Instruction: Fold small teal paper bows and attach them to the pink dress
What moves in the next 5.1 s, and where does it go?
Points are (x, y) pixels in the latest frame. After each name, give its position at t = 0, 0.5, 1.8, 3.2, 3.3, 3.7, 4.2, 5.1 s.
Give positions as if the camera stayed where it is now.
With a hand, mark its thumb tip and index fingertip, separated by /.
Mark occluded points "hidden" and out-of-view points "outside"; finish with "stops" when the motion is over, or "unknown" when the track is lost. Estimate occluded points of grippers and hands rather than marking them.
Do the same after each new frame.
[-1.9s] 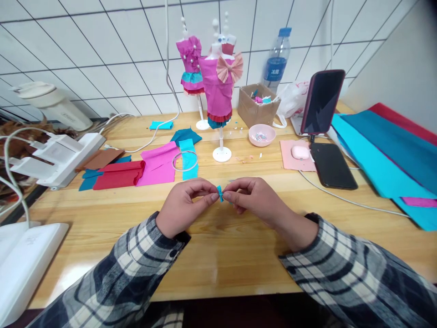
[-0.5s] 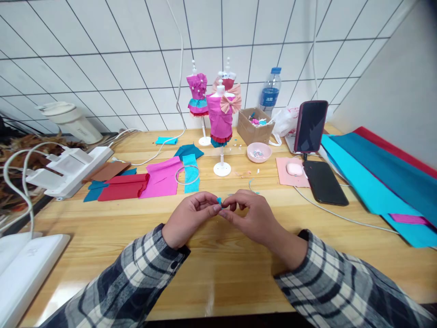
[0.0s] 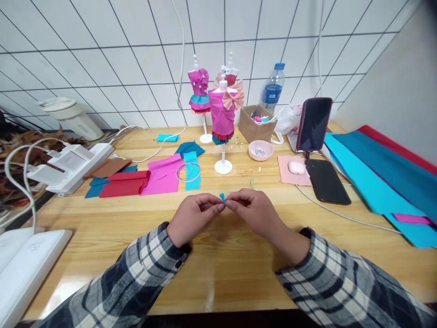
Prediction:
small teal paper bow: (222, 197) (221, 197) (219, 205) (225, 205) (224, 203) (221, 200) (222, 197) (223, 205)
left hand: (227, 207)/(224, 208) (225, 205)/(221, 208) (228, 215)/(221, 216) (225, 206)/(222, 206) (223, 203)/(221, 203) (220, 201)/(218, 202) (223, 203)/(221, 201) (222, 207)/(220, 211)

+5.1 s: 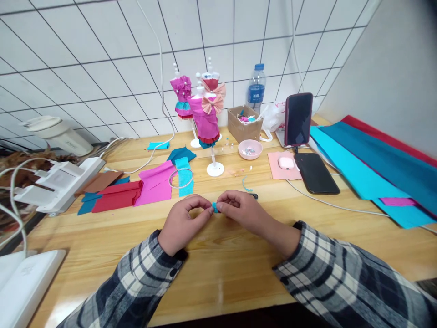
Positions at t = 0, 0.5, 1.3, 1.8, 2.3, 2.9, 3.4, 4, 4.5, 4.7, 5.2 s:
thin white tape roll: (181, 178) (181, 178) (181, 178) (181, 178) (181, 178) (181, 178) (181, 178) (181, 178) (180, 179) (178, 177) (172, 174)
left hand: (214, 210)/(212, 214) (214, 207)/(210, 211) (213, 207)/(213, 208) (209, 206)/(209, 208) (219, 209)/(217, 208) (213, 207)/(212, 211) (216, 211)/(213, 209) (185, 192)/(188, 187) (178, 189)/(180, 188) (178, 186)/(178, 184) (171, 180)/(172, 175)
right hand: (216, 207)/(217, 209) (218, 204)/(216, 195) (216, 205)/(216, 208) (218, 200)/(214, 193) (218, 200)/(218, 201) (217, 204)/(218, 204) (217, 204)/(219, 205) (222, 201)/(222, 202) (230, 202)/(225, 203) (229, 200)/(224, 201) (226, 199)/(221, 199)

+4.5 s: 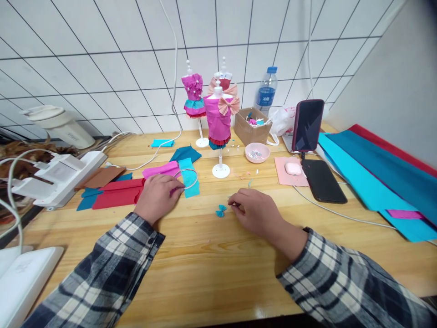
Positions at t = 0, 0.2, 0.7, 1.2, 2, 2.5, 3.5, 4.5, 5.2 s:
thin white tape roll: (186, 179) (185, 177) (180, 174) (225, 205) (210, 203) (206, 203) (171, 180) (177, 189) (177, 189)
light blue paper strip: (189, 177) (192, 177) (198, 170) stops
small white piece of tape: hidden hidden hidden hidden hidden hidden (236, 198) (230, 201) (223, 201)
left hand: (184, 189)/(185, 188) (184, 186)/(183, 183) (178, 180)/(178, 174) (217, 218)/(219, 210) (218, 222)/(221, 215) (215, 217)/(218, 214) (181, 190)/(184, 185) (212, 212)/(215, 215) (212, 218)/(224, 202)
right hand: (237, 206)/(231, 206) (236, 204)/(231, 204) (234, 202)/(228, 202) (236, 205)/(223, 187) (223, 213)/(222, 205) (226, 211)/(224, 194) (233, 199)/(230, 202) (234, 199)/(228, 199) (228, 206)/(226, 204)

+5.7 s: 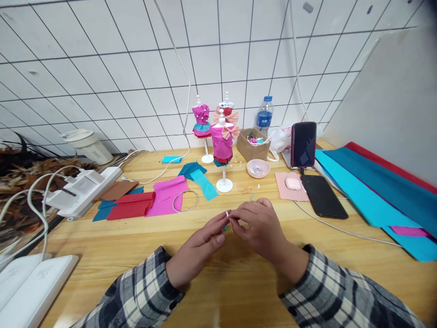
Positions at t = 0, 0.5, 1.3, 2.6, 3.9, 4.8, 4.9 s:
small white piece of tape: (227, 214) (222, 224) (223, 222) (220, 224) (242, 209) hidden hidden
left hand: (225, 239)/(232, 219) (223, 228)/(228, 226) (225, 229)/(230, 224) (217, 228)/(226, 226) (223, 233)/(231, 231) (219, 231)/(229, 228) (219, 230)/(228, 228)
right hand: (233, 217)/(231, 220) (225, 227)/(220, 228) (227, 229)/(223, 227) (225, 229)/(220, 225) (240, 208)/(248, 210) (235, 218)/(230, 216) (231, 222)/(227, 219)

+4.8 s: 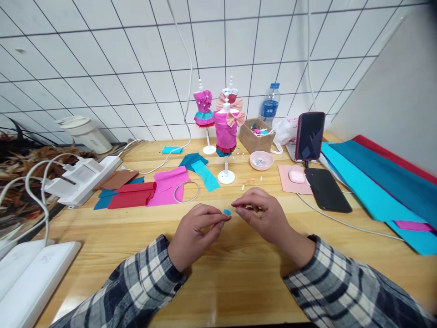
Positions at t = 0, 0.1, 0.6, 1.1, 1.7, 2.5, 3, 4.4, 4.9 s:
small teal paper bow: (227, 212) (227, 212) (227, 212) (227, 212) (227, 212) (228, 217) (227, 216) (219, 218) (219, 219)
left hand: (221, 222)/(231, 219) (221, 221)/(230, 218) (224, 219)/(230, 221) (226, 223)/(230, 229) (221, 219)/(216, 216) (226, 222)/(224, 221) (226, 220)/(225, 223) (221, 218)/(218, 222) (219, 220)/(218, 223)
right hand: (237, 209)/(233, 207) (233, 213)/(230, 210) (229, 217)/(227, 217) (226, 219)/(227, 223) (240, 195)/(235, 182) (230, 211)/(253, 174) (232, 212)/(252, 173) (232, 221)/(218, 219) (236, 218)/(225, 216)

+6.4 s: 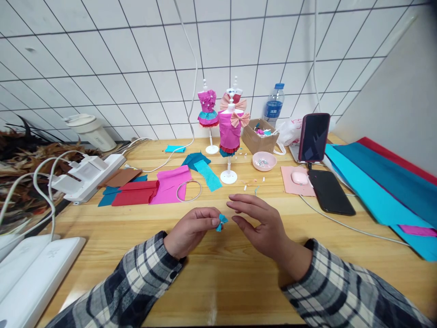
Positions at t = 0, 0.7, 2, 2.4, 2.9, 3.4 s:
left hand: (220, 222)/(220, 226) (228, 222)/(226, 210) (228, 221)/(226, 226) (217, 221)/(221, 221) (215, 227)/(223, 228) (219, 224)/(225, 222)
right hand: (237, 218)/(227, 205) (234, 218)/(234, 216) (230, 217)/(228, 214) (233, 229)/(233, 216) (232, 231)/(230, 224) (234, 225)/(230, 222)

